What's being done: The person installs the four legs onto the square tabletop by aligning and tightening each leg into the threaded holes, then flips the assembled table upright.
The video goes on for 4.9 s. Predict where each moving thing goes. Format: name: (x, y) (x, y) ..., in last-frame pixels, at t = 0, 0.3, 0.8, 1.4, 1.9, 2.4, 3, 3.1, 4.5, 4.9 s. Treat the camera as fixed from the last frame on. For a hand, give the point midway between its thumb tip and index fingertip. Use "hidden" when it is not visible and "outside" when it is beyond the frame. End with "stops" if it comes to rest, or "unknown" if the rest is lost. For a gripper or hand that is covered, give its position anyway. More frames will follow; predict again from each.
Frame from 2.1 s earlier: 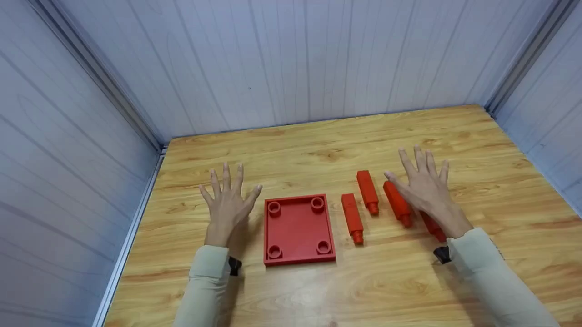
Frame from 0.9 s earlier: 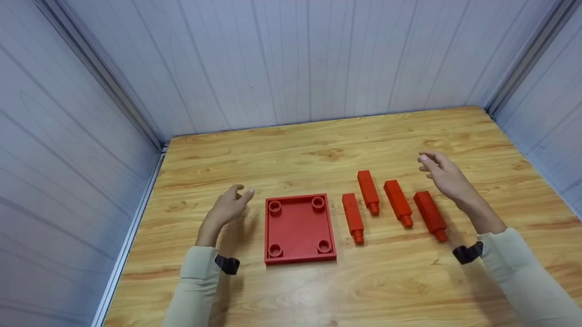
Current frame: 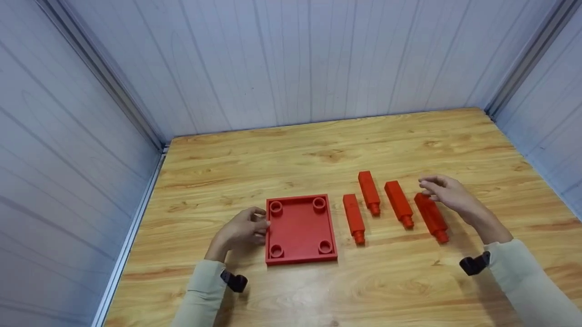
red square table leg: (431, 216) (431, 216) (431, 216) (432, 216) (431, 216) (431, 212) (426, 202) (423, 201) (393, 185) (379, 176)
right hand: (418, 178) (421, 180) (424, 188) (422, 200) (422, 204) (425, 198) (421, 186) (419, 185) (392, 169) (380, 165)

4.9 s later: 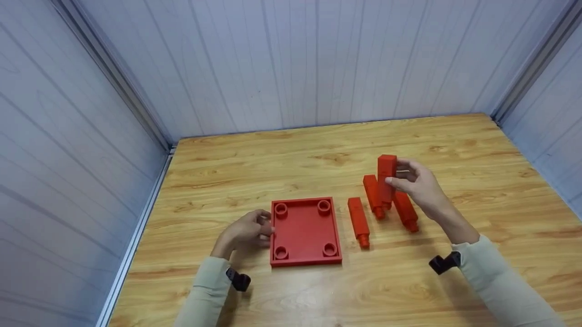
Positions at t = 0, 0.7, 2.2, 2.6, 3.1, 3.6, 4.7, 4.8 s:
red square table leg: (386, 180) (369, 180) (327, 181) (315, 183) (301, 186) (288, 189) (278, 194) (277, 194)
right hand: (385, 169) (368, 170) (327, 171) (315, 174) (300, 177) (286, 181) (275, 184) (274, 185)

